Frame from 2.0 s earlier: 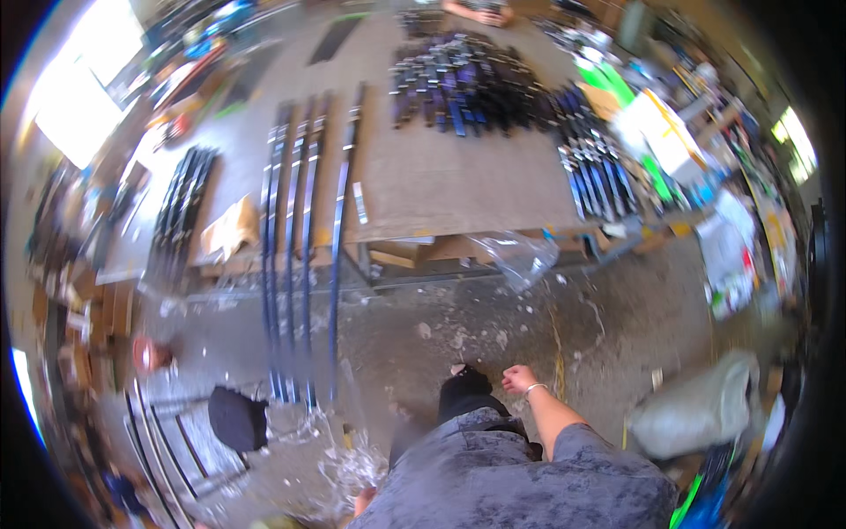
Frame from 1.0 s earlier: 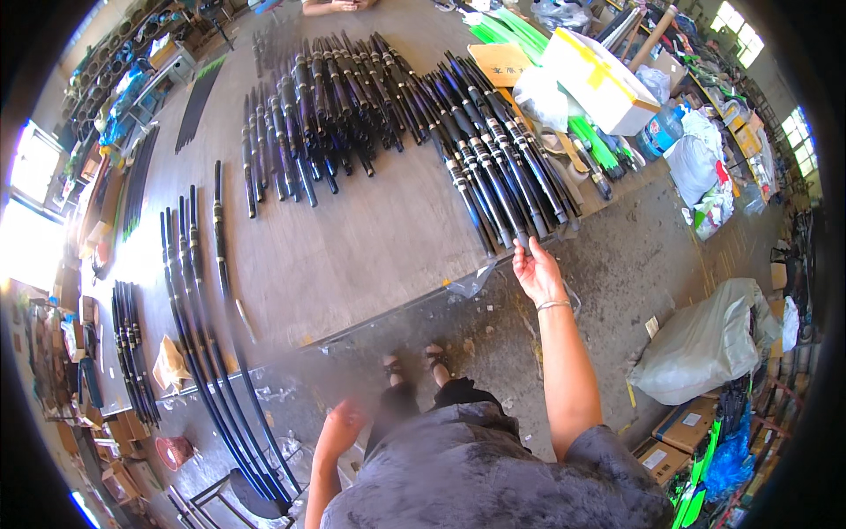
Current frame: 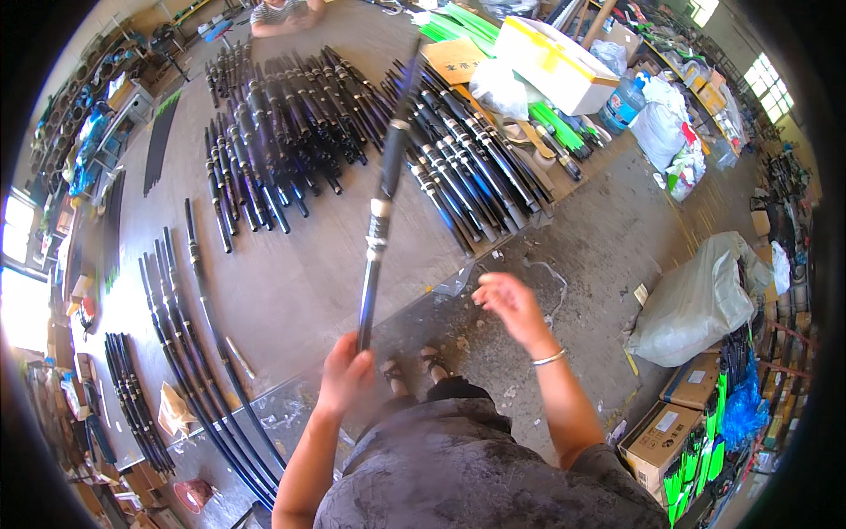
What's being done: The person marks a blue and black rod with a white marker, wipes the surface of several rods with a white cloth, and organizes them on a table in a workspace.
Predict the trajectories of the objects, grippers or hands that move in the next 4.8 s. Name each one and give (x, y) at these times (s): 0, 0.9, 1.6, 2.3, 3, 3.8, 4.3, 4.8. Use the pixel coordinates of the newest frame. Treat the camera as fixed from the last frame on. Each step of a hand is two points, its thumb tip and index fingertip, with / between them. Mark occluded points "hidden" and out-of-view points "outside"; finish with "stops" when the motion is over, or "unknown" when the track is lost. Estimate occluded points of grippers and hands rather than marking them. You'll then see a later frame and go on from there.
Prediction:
blue and black telescopic rod: (381, 218) (406, 334) (214, 334) (303, 339) (291, 351) (303, 337) (311, 343) (313, 288)
left hand: (370, 352)/(371, 339) (295, 425)/(296, 403) (325, 345)/(316, 325) (231, 326)/(247, 328) (217, 332)/(231, 332) (218, 318)/(239, 317) (235, 312)/(253, 315) (271, 349)/(253, 345)
right hand: (486, 296)/(482, 280) (531, 263)/(525, 243) (359, 349)/(353, 354) (387, 372)/(391, 327) (416, 394)/(436, 381) (434, 393)/(451, 381) (443, 402)/(469, 407) (433, 369)/(451, 380)

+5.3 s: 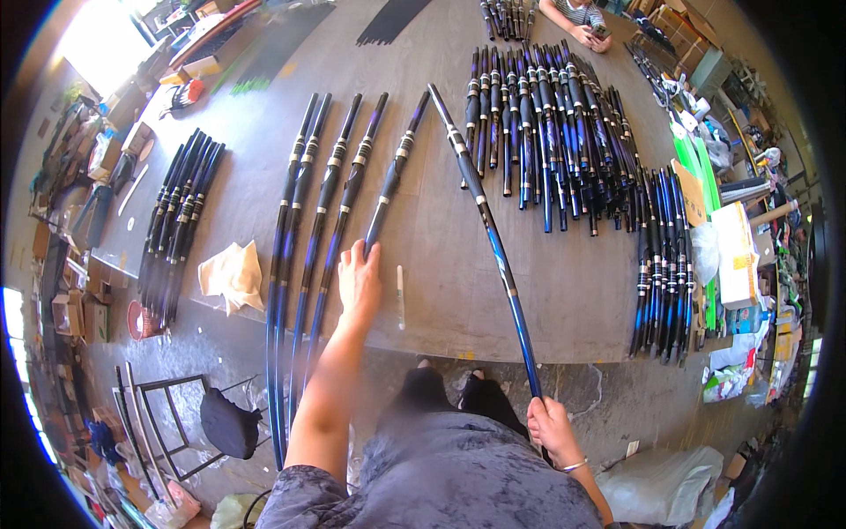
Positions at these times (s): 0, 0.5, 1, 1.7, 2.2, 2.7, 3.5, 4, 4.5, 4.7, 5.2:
blue and black telescopic rod: (500, 258) (481, 258) (465, 269) stops
long blue and black rod: (364, 258) (345, 253) (345, 267) stops
white marker: (400, 298) (400, 298) (434, 297) (504, 306) (520, 267) (499, 273) (492, 273) (494, 271) (513, 294) (509, 297) (496, 314)
small white marker cap: hidden hidden hidden (479, 323) (470, 321) (469, 318) (469, 318) (469, 319) (462, 307) (467, 309) (470, 331)
left hand: (368, 267)/(376, 244) (368, 275)/(375, 259) (406, 303)/(408, 295) (477, 327)/(470, 328) (466, 328)/(459, 317) (466, 325)/(458, 315) (467, 325)/(458, 314) (465, 325)/(459, 315) (461, 314)/(454, 305) (468, 317)/(459, 308) (466, 339)/(464, 328)
right hand: (534, 399)/(534, 417) (499, 367)/(502, 384) (479, 380)/(497, 370) (534, 282)/(520, 316) (544, 265)/(517, 270) (486, 274)/(495, 275) (479, 276)/(489, 278) (482, 275)/(491, 277) (503, 303)/(509, 305) (496, 306)/(503, 308) (479, 325)/(483, 328)

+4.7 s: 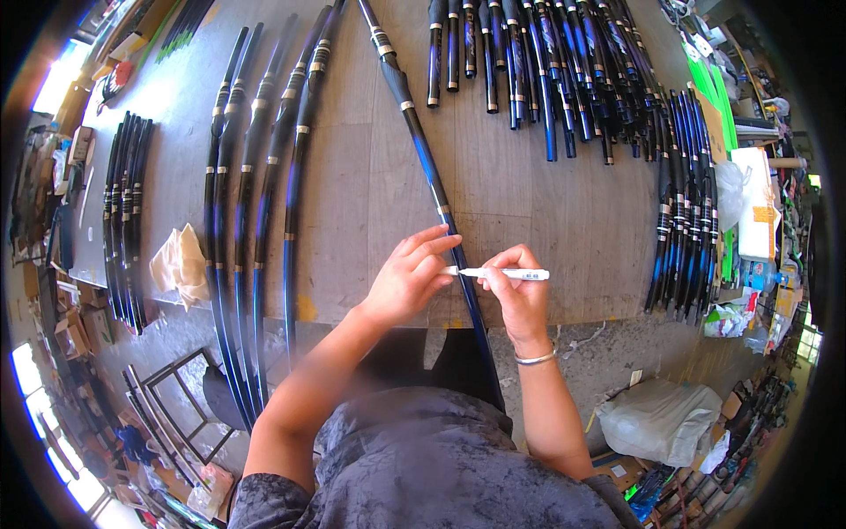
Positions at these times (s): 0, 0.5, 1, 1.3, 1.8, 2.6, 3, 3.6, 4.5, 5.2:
blue and black telescopic rod: (446, 212) (443, 212) (447, 207) (453, 200) (466, 231) (446, 230) (411, 231) (498, 227) (698, 203) (658, 168)
white marker: (504, 274) (486, 296) (380, 230) stops
small white marker cap: (449, 271) (454, 302) hidden hidden hidden hidden hidden hidden hidden hidden
left hand: (451, 281)/(438, 271) (450, 312)/(446, 300) (387, 256)/(371, 257) (391, 126)/(397, 142) (409, 90)/(426, 122) (368, 108)/(382, 134) (362, 136)/(375, 171) (399, 190)/(440, 173) (467, 290)/(502, 303) (481, 362)/(486, 330)
right hand: (487, 269)/(496, 270) (464, 297)/(471, 298) (478, 368)/(499, 356) (521, 373)/(533, 366) (525, 414)/(539, 416) (554, 430)/(566, 433) (516, 442)/(525, 450) (603, 360)/(617, 355) (695, 229)/(694, 184) (688, 143)/(664, 120)

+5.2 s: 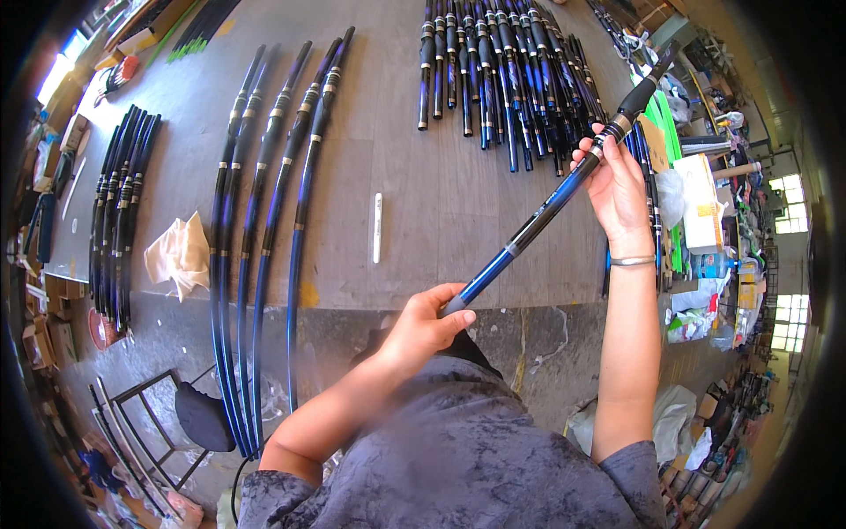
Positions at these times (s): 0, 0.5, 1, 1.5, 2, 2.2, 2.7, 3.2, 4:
blue and black telescopic rod: (592, 159) (591, 166) (547, 149) (503, 140) (427, 141) (398, 145) (372, 159) (350, 151) (426, 74)
white cloth: (177, 254) (177, 254) (177, 254) (177, 254) (177, 254) (177, 254) (177, 254) (145, 260) (670, 378)
left hand: (475, 315)/(475, 293) (467, 306)/(477, 303) (468, 318)/(476, 301) (463, 321)/(469, 301) (429, 332)/(429, 297) (413, 332)/(407, 296) (397, 326)/(388, 295) (370, 329)/(372, 323) (385, 235)/(385, 204)
right hand: (613, 139)/(596, 128) (608, 147)/(591, 135) (561, 127)/(546, 122) (511, 109)/(500, 113) (428, 126)/(420, 130) (400, 134)/(395, 138) (229, 219)/(227, 197) (143, 240)/(140, 227) (704, 365)/(707, 358)

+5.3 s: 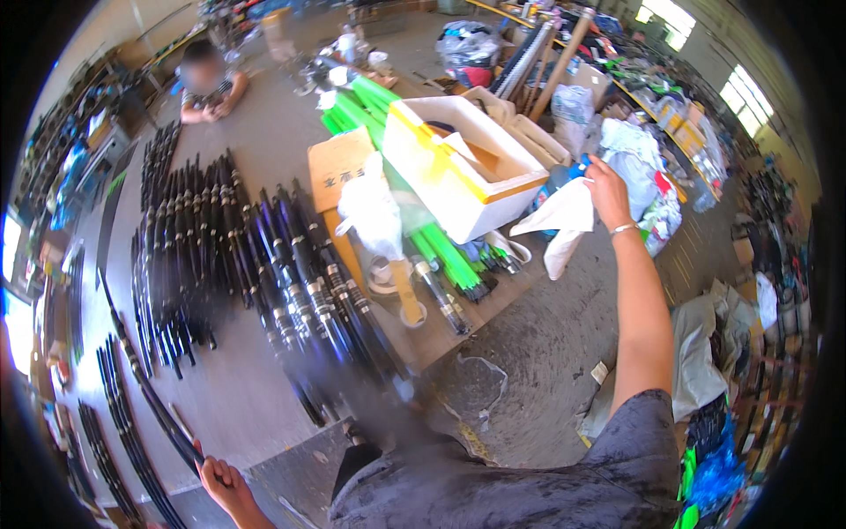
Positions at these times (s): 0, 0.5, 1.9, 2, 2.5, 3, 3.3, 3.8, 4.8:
blue and black telescopic rod: (136, 368) (150, 382) (173, 373) (171, 380) (159, 446) (172, 482) (177, 494) (206, 496) (341, 260)
white cloth: (560, 222) (563, 219) (366, 441) (328, 470) (285, 516) outside (304, 517) (228, 438) (241, 437)
left hand: (204, 459)/(195, 441) (215, 453)/(206, 433) (265, 478)/(247, 452) (264, 485)/(245, 461) outside/(239, 511) outside outside outside outside
right hand: (588, 184)/(591, 176) (592, 173)/(589, 165) (321, 431)/(324, 424) (273, 472)/(270, 460) (240, 528)/(238, 518) outside (258, 528)/(253, 522) (244, 511)/(239, 491) (385, 307)/(397, 299)

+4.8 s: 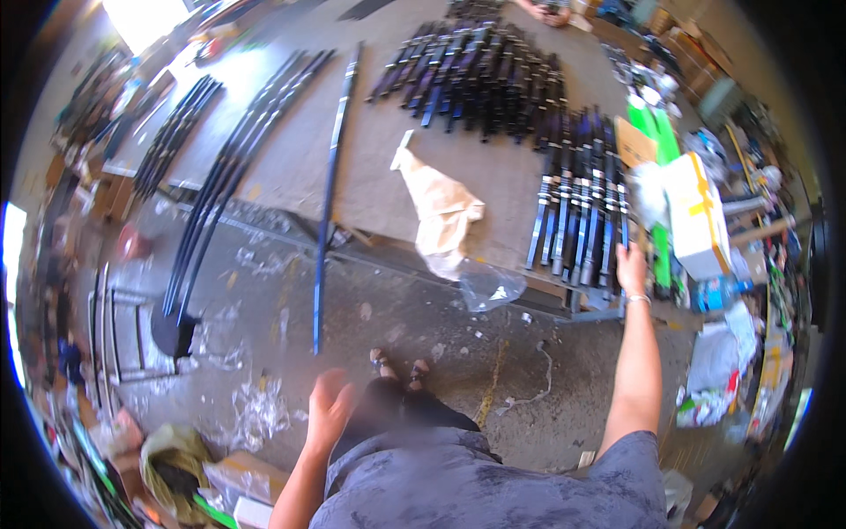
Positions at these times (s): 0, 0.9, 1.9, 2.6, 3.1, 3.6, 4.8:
long blue and black rod: (329, 185) (329, 185) (331, 173) (338, 159) stops
white cloth: (440, 214) (435, 214) (438, 213) (548, 315) (681, 366) (706, 349) (723, 303)
left hand: (351, 387)/(345, 373) (266, 393)/(263, 379) (315, 364)/(311, 348) (507, 320)/(514, 302) (654, 379)/(671, 343) (710, 334)/(707, 333) (739, 281)/(742, 283)
right hand: (620, 244)/(624, 247) (458, 204)/(472, 185) (461, 189)/(456, 187) (631, 307)/(622, 296) (707, 351)/(697, 345) (707, 348)/(704, 346) (732, 297)/(731, 292)

